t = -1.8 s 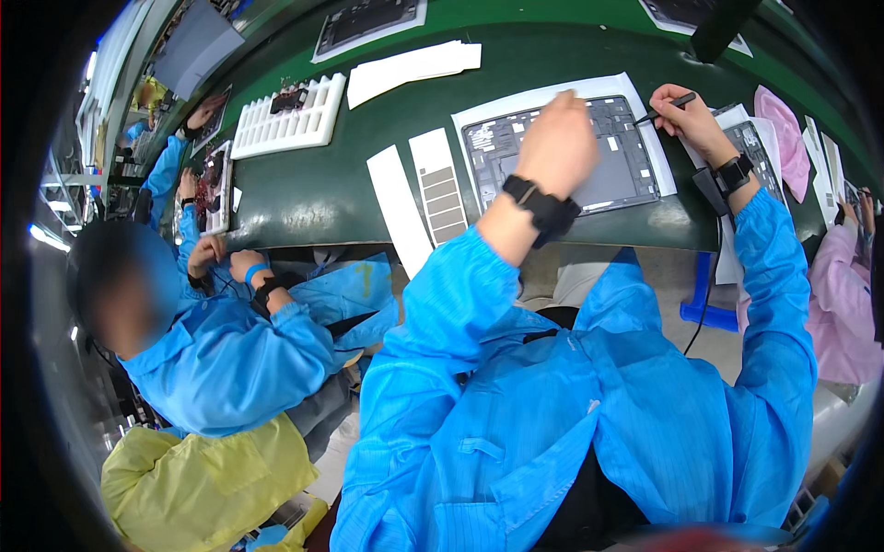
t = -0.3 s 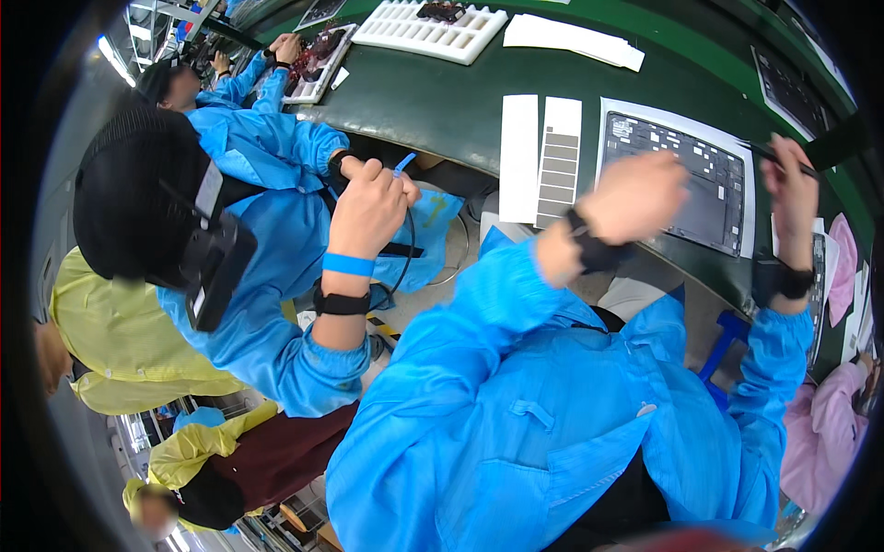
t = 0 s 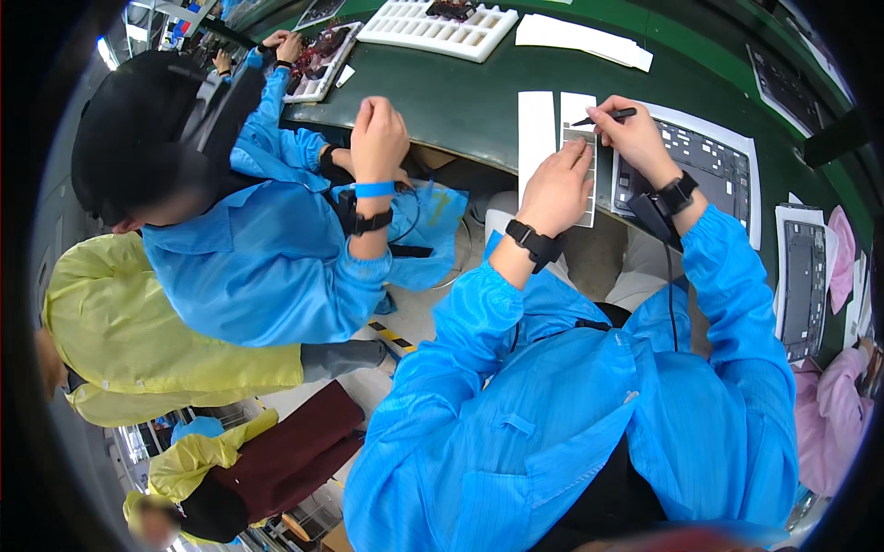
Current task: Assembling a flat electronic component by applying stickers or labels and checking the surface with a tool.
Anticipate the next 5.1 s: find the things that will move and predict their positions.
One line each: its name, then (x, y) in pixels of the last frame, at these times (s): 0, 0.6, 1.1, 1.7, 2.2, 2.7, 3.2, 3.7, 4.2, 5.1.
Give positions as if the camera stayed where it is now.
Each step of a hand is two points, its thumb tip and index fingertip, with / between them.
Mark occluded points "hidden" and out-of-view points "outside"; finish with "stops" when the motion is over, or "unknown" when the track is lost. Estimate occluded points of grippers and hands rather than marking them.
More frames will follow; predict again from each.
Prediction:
black tweezers: (605, 116) (596, 111) (775, 154) (769, 224) (769, 222) (769, 221) (805, 218) (745, 180) hidden hidden
gray tablet frame on white sheet: (689, 172) (689, 172) (689, 172) (689, 172) (689, 172) (689, 172) (689, 172) (683, 175) (693, 36) outside
sheet of gray stickers: (577, 155) (571, 156) (576, 153) (605, 155) stops
left hand: (589, 181)/(589, 152) (584, 181)/(585, 151) (593, 164)/(584, 156) (731, 253)/(740, 223) (731, 253)/(742, 220) (732, 251)/(740, 221) (733, 250)/(739, 221) (615, 139)/(604, 139) outside (666, 17)/(647, 13)
right hand: (589, 110)/(596, 122) (581, 104)/(586, 114) (765, 140)/(757, 135) (761, 214)/(757, 215) (760, 213)/(756, 215) (761, 212)/(757, 215) (809, 197)/(795, 214) (741, 184)/(748, 191) (757, 79)/(759, 84) (773, 71)/(779, 76)

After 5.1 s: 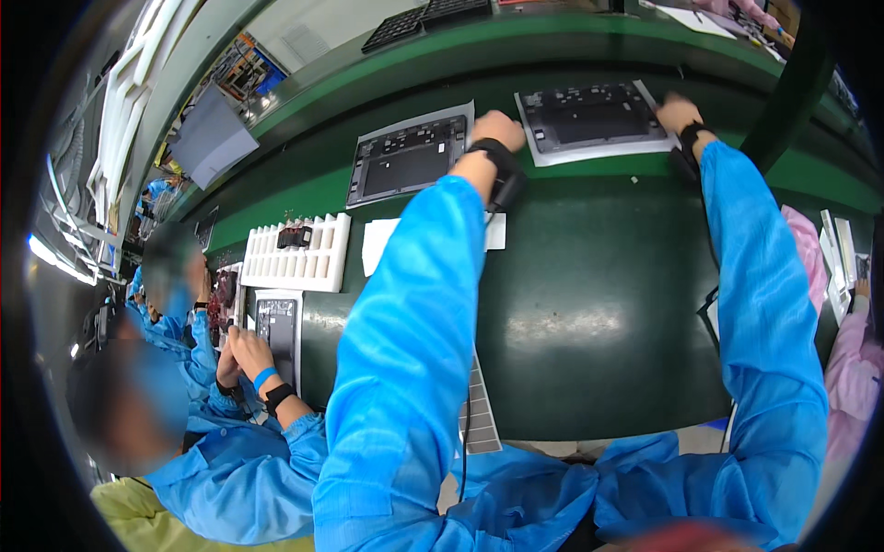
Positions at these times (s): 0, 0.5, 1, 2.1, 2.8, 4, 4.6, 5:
black tweezers: hidden hidden hidden (687, 322) (555, 482) (505, 327) (494, 323) (494, 324)
gray tablet frame on white sheet: (590, 116) (551, 101) (607, 299) (591, 315) (586, 349) stops
sheet of gray stickers: (478, 407) (478, 407) (478, 407) (547, 415) (491, 505) (462, 388) stops
left hand: (509, 125)/(489, 130) (529, 114)/(515, 123) (508, 366)/(490, 361) (565, 436)/(559, 434) (421, 540)/(443, 534) (474, 395)/(470, 366) stops
right hand: (648, 99)/(656, 98) (654, 122)/(659, 117) (728, 306)/(731, 298) (690, 327)/(695, 320) (523, 499)/(526, 472) (488, 328)/(497, 335) (472, 330)/(484, 328) (474, 330)/(483, 325)

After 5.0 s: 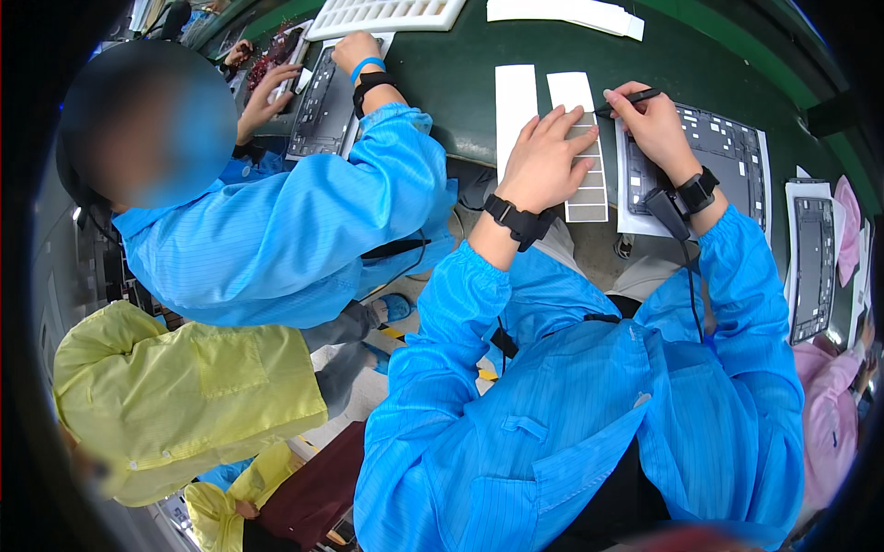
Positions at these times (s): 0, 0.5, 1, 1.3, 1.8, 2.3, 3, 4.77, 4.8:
black tweezers: (627, 101) (632, 95) (628, 95) (624, 97) (690, 157) (671, 169) (668, 174) (598, 71) (600, 72)
sheet of gray stickers: (579, 146) (577, 146) (575, 146) (575, 146) (560, 124) (562, 117) (562, 117) (552, 112) (552, 112)
right hand: (610, 96)/(611, 101) (615, 86)/(613, 96) (610, 88)/(608, 100) (605, 93)/(603, 95) (677, 142)/(668, 143) (656, 160)/(650, 161) (655, 162)/(648, 164) (583, 64)/(588, 81) (585, 63)/(588, 79)

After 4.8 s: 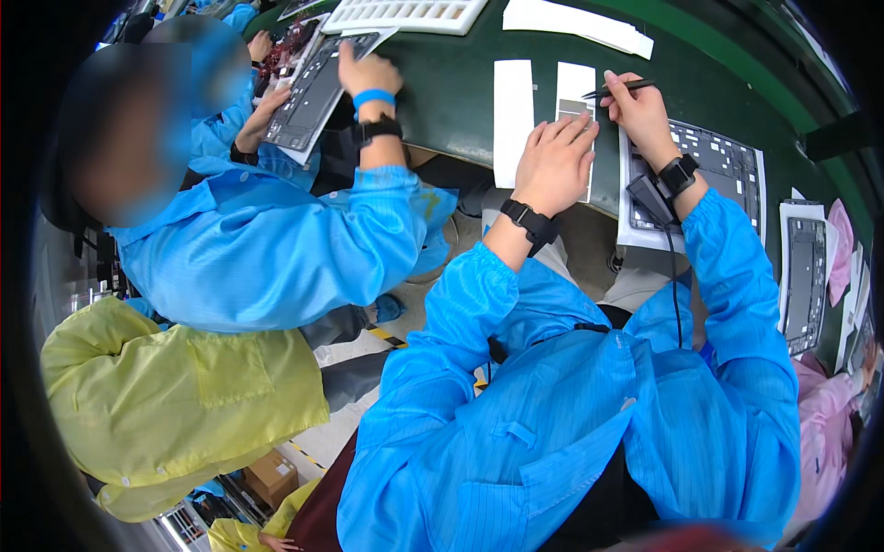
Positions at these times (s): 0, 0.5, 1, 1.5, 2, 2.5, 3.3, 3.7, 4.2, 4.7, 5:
black tweezers: (617, 88) (629, 85) (613, 90) (682, 82) (784, 174) (779, 171) (783, 166) (818, 192) (811, 208) (809, 168) (708, 87)
left hand: (590, 156)/(595, 128) (589, 155)/(595, 128) (588, 155)/(596, 128) (592, 155)/(597, 127) (639, 149)/(627, 136) (733, 197)/(739, 171) (732, 187)/(737, 169) (736, 187)/(735, 165) (738, 192)/(733, 172) (741, 190)/(743, 167) (586, 141)/(594, 119)
right hand: (604, 79)/(604, 95) (615, 75)/(608, 81) (599, 84)/(601, 91) (677, 71)/(666, 68) (778, 163)/(772, 162) (770, 164)/(764, 163) (775, 157)/(769, 161) (811, 175)/(802, 176) (812, 195)/(803, 197) (804, 155)/(795, 160) (689, 74)/(679, 82)

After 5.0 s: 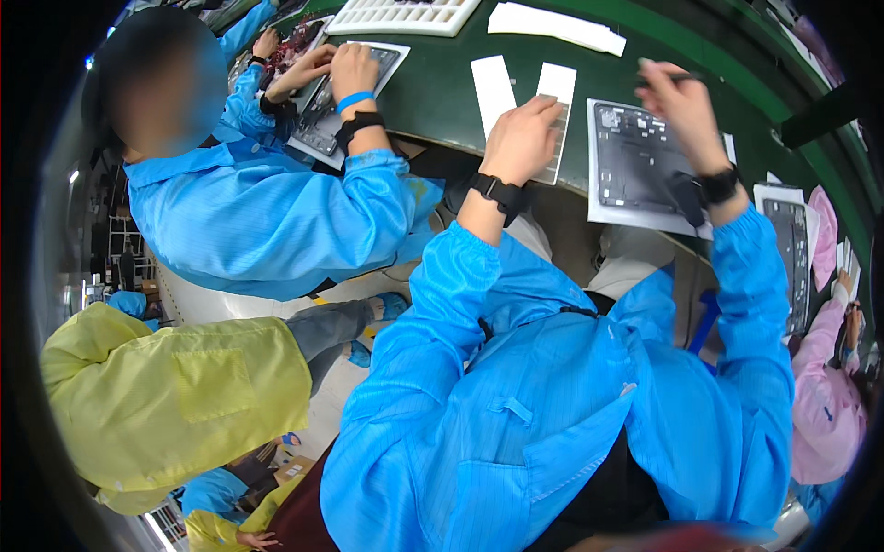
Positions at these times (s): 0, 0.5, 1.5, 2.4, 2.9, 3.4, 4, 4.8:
black tweezers: (670, 79) (587, 89) (717, 111) (755, 194) (757, 193) (772, 187) (733, 170) (784, 251)
gray tablet frame on white sheet: (655, 163) (655, 163) (655, 163) (655, 163) (655, 163) (655, 163) (671, 150) (609, 1)
left hand: (563, 133)/(570, 115) (562, 155)/(569, 126) (564, 154)/(567, 128) (713, 229)/(722, 195) (718, 230)/(726, 198) (725, 231)/(726, 195) (615, 117)/(600, 113) outside
right hand: (651, 68)/(645, 78) (572, 81)/(577, 96) (702, 99)/(694, 99) (747, 188)/(741, 190) (747, 187)/(743, 189) (765, 174)/(757, 192) (735, 179)/(739, 184) (663, 17)/(660, 21)

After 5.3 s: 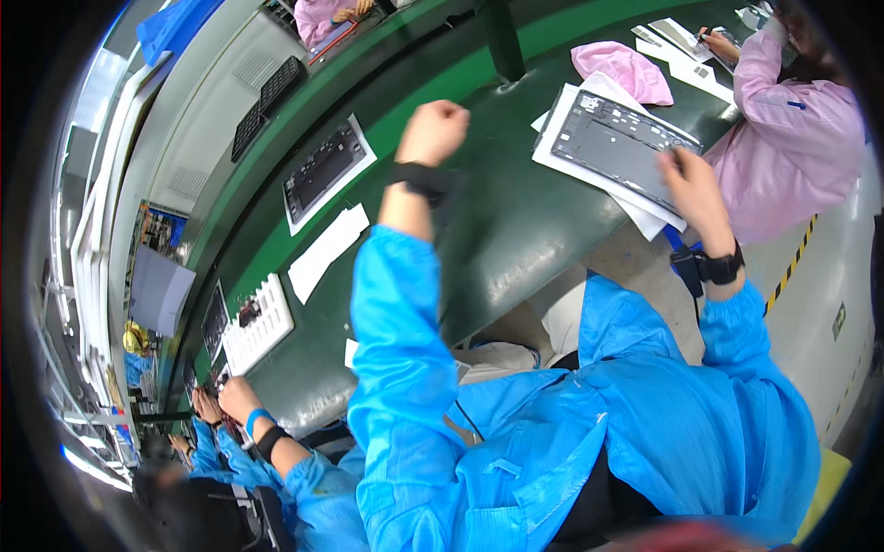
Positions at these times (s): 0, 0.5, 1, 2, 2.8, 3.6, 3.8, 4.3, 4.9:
black tweezers: (677, 161) (704, 192) (710, 206) (725, 245) (640, 306) hidden hidden hidden hidden
sheet of gray stickers: (388, 347) (388, 347) (388, 347) (388, 347) (388, 347) hidden hidden hidden (602, 336)
blank white backing strip: (351, 353) (389, 385) (430, 417) (433, 435) (347, 319) (354, 322) stops
left hand: (462, 116)/(462, 120) (514, 156)/(504, 152) (410, 377)/(410, 374) (397, 472)/(399, 456) (352, 340)/(318, 347) (606, 292)/(601, 295) (681, 210)/(676, 213) (720, 255)/(716, 255) (604, 364)/(596, 354)
right hand: (660, 156)/(669, 164) (686, 185)/(685, 202) (700, 187)/(703, 205) (700, 237)/(698, 242) (627, 308)/(638, 307) (676, 361)/(679, 370) (666, 377)/(668, 383) (676, 386)/(680, 393) (648, 360)/(651, 364)

